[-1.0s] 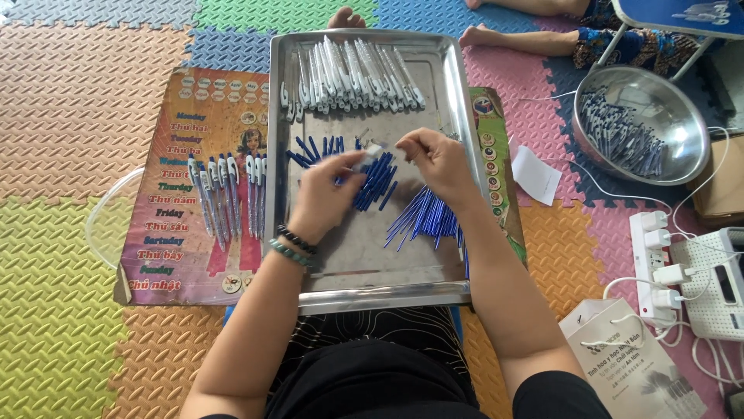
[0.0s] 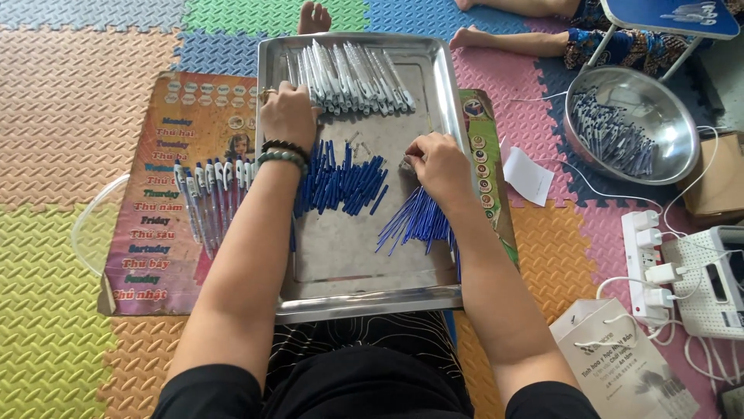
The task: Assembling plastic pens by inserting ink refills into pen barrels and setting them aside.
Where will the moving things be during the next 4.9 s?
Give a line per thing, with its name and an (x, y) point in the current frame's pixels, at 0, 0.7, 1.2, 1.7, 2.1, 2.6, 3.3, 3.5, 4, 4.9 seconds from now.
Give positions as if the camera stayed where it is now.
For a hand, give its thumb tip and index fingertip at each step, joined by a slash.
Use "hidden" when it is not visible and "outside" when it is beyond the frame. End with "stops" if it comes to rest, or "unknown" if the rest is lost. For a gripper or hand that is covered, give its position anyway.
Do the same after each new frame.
clear pen barrel with white clip: hidden (347, 173) (358, 205) (348, 197) (347, 198) (360, 211) (352, 201) (351, 198) (362, 206) (353, 198)
thin blue ink refill: hidden hidden hidden hidden hidden (402, 148) (351, 206) (350, 205) (360, 212) hidden
blue pen plunger: hidden hidden hidden hidden hidden hidden hidden hidden (391, 151) (383, 163)
small metal spring: hidden (404, 140) (373, 164) hidden hidden hidden hidden hidden hidden hidden
left hand: (313, 111)/(303, 98) (343, 150)/(350, 146) (365, 185)/(369, 170) (351, 173)/(355, 158) (348, 172)/(351, 157) (368, 196)/(374, 176) (357, 183)/(359, 161) (352, 180)/(355, 158) (367, 204)/(369, 171) (362, 196)/(367, 174)
right hand: (409, 159)/(410, 157) (399, 140)/(406, 132) (377, 162)/(383, 156) (395, 229)/(385, 220) (386, 225)/(383, 222) (416, 128)/(433, 106) (378, 182)/(378, 177) (381, 215)/(378, 209) (397, 139)/(407, 130) (395, 150)/(396, 147)

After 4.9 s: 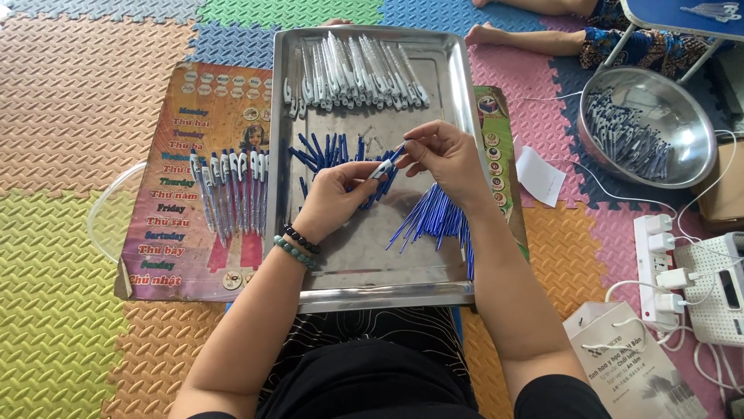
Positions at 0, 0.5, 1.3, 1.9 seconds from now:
clear pen barrel with white clip: (364, 189) (364, 185) (368, 178) (234, 175)
blue pen plunger: (395, 155) (389, 160) (397, 151) (238, 140)
left hand: (373, 187)/(379, 165) (370, 184)/(377, 162) (364, 189)/(374, 167) (237, 185)/(229, 167)
right hand: (408, 142)/(409, 139) (396, 155)/(394, 157) (403, 144)/(401, 151) (417, 164)/(420, 161)

